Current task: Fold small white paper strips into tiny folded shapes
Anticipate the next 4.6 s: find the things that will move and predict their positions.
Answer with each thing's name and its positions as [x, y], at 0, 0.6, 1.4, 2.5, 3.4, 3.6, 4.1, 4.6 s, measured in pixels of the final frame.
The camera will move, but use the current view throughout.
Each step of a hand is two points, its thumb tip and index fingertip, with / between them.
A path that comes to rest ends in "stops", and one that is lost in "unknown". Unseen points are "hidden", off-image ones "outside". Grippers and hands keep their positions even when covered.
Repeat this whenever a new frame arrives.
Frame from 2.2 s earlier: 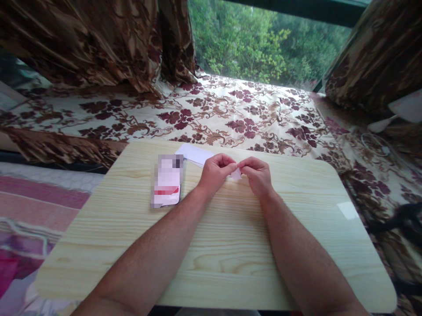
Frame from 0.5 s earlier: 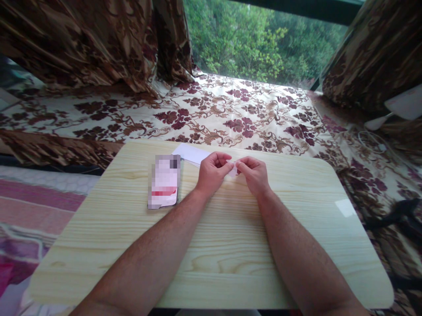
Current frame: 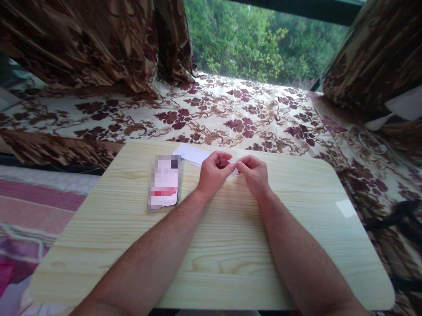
left hand: [237, 165]/[231, 158] [236, 166]/[228, 158] [234, 164]/[229, 158] [234, 162]/[233, 165] stops

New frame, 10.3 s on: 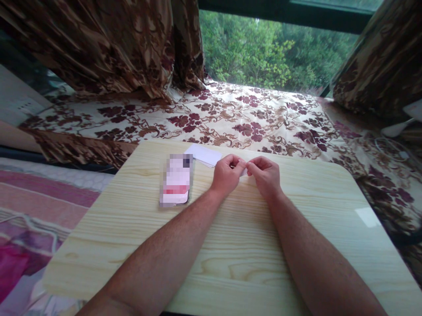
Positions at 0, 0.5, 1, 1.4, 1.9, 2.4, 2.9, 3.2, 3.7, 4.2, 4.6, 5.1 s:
small folded white paper: [245, 171] [246, 165] [247, 164] [247, 164] [246, 164] [245, 167] [244, 170] [244, 171] [242, 171] [241, 171] [241, 170] [245, 163]
left hand: [246, 162]/[243, 167] [249, 164]/[244, 166] [250, 165]/[245, 163] [249, 164]/[245, 162] [248, 163]/[245, 161] [247, 162]/[245, 164] [244, 161]/[242, 166] [243, 161]/[242, 166] [243, 162]/[242, 165] [242, 162]/[241, 165] [242, 162]/[241, 165] [248, 164]/[245, 158]

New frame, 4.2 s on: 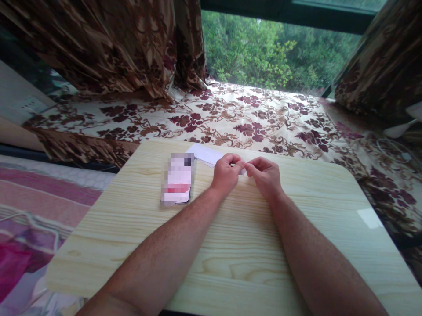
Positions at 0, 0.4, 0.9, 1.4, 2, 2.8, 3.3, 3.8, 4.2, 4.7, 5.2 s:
small folded white paper: [243, 170] [242, 169] [246, 162] [247, 160] [246, 160] [247, 160] [247, 161] [249, 164] stops

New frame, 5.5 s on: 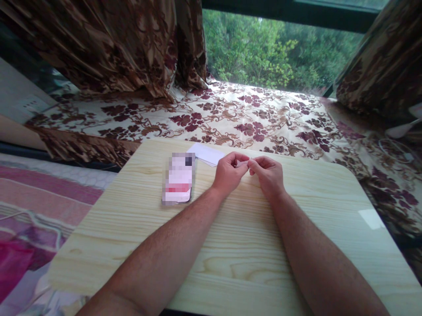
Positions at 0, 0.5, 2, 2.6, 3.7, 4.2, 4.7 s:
small folded white paper: [247, 163] [243, 161] [246, 160] [247, 159] [245, 164] [267, 158] [298, 168]
left hand: [249, 164]/[248, 161] [248, 160]/[246, 158] [242, 158]/[244, 154] [246, 159]/[243, 150] [240, 155]/[240, 151] [245, 162]/[247, 157] [248, 164]/[249, 161]
right hand: [250, 161]/[250, 165] [249, 163]/[249, 167] [252, 161]/[252, 164] [253, 167]/[254, 159] [248, 170]/[246, 165] [268, 162]/[271, 159] [294, 170]/[304, 169]

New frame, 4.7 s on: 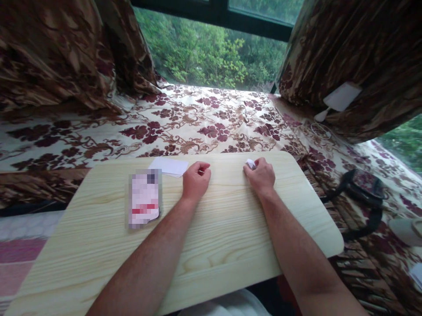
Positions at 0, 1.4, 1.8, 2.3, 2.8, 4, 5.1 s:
flat white paper strip: [169, 167] [169, 167] [169, 167] [169, 167] [174, 167] [179, 167] [192, 166]
left hand: [209, 170]/[210, 167] [208, 166]/[210, 172] [203, 176]/[203, 172] [208, 188]/[192, 171] [199, 182]/[189, 172] [188, 180]/[191, 180] [193, 180]/[196, 174]
right hand: [248, 166]/[255, 163] [240, 168]/[241, 170] [228, 169]/[228, 171] [227, 171]/[228, 173] [226, 171]/[227, 173] [226, 173]/[227, 174] [226, 168]/[227, 176]

